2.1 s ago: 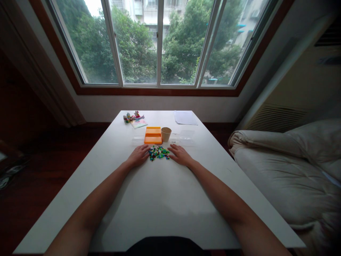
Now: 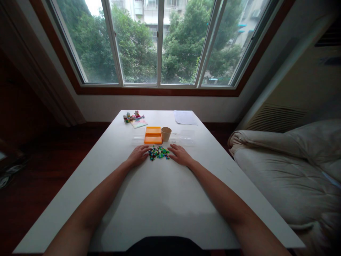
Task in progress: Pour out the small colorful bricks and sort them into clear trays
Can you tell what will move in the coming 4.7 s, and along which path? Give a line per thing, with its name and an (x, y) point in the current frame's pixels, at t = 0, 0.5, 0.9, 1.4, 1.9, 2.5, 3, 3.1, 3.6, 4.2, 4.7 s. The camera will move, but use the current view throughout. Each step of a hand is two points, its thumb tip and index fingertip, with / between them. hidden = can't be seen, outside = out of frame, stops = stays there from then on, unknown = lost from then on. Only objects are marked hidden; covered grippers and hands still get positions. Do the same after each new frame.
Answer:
left hand: (148, 154)/(152, 149) (148, 154)/(151, 150) (146, 153)/(147, 152) (145, 152)/(147, 152) (145, 152)/(147, 150) (144, 149)/(145, 149) (143, 147)/(145, 147) (144, 147)/(146, 147) (143, 148)/(146, 148) (143, 147)/(145, 143) (144, 149)/(145, 141)

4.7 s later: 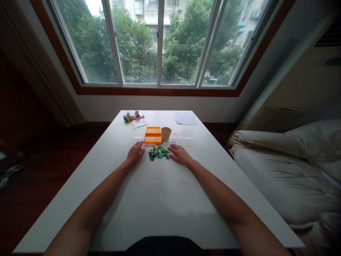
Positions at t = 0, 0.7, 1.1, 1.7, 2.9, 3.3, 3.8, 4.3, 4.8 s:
small blue brick: hidden hidden hidden hidden hidden (149, 146) (144, 144) (143, 142) (143, 138)
left hand: (144, 149)/(145, 142) (144, 149)/(145, 142) (141, 146)/(141, 139) (141, 147)/(142, 140) (150, 144)/(151, 142) (150, 144)/(151, 144) (144, 143)/(145, 141) stops

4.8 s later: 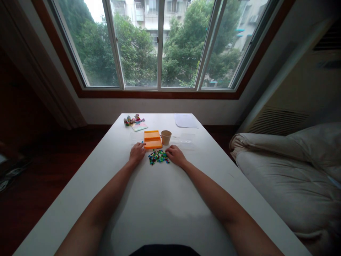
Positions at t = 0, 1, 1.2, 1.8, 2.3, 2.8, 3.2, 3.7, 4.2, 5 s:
left hand: (144, 149)/(146, 144) (147, 150)/(148, 148) (147, 150)/(148, 148) (146, 150)/(147, 148) (146, 149)/(147, 149) (145, 149)/(147, 148) (145, 148)/(147, 148) (146, 148)/(148, 148) (151, 152)/(152, 152) (151, 152)/(152, 152)

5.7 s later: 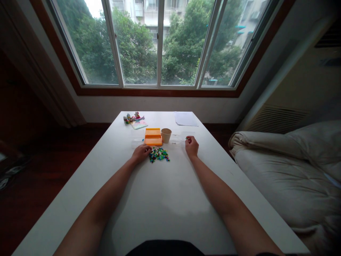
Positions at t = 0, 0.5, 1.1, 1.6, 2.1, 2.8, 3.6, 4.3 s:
small red brick: hidden hidden hidden (166, 152) (165, 152) (166, 151) (169, 146) (176, 142)
right hand: (187, 140)/(186, 138) (189, 139)/(189, 136) (169, 155)/(168, 155) (167, 155)/(165, 154) (166, 155)/(165, 154) (166, 154)/(166, 154) (170, 148)/(168, 147) (177, 143)/(176, 143)

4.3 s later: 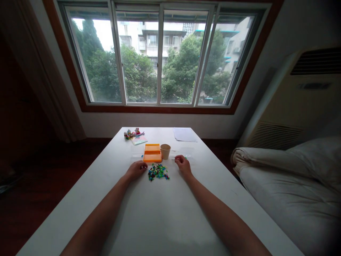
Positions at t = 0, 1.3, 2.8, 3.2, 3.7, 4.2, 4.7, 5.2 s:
small black brick: (146, 166) (144, 165) hidden (138, 156) stops
left hand: (145, 169)/(147, 169) (144, 165)/(146, 165) (143, 162)/(145, 157) (147, 167)/(150, 166) stops
right hand: (176, 160)/(176, 159) (173, 163)/(170, 162) (169, 166)/(167, 166) (166, 171)/(164, 169) (167, 169)/(163, 168) (167, 170)/(165, 170) stops

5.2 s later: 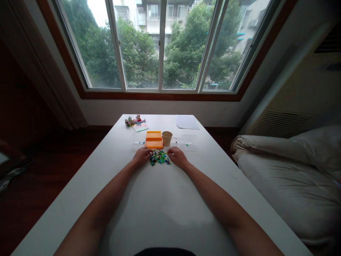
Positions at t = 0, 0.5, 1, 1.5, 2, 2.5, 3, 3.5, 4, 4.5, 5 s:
small green brick: (168, 152) (177, 146) (189, 142) stops
right hand: (170, 154)/(169, 155) (178, 146)/(177, 146) (191, 142)/(190, 140) (178, 148)/(175, 147) (175, 155)/(172, 155) (171, 156)/(169, 153) (168, 156)/(165, 152) (170, 154)/(168, 154) stops

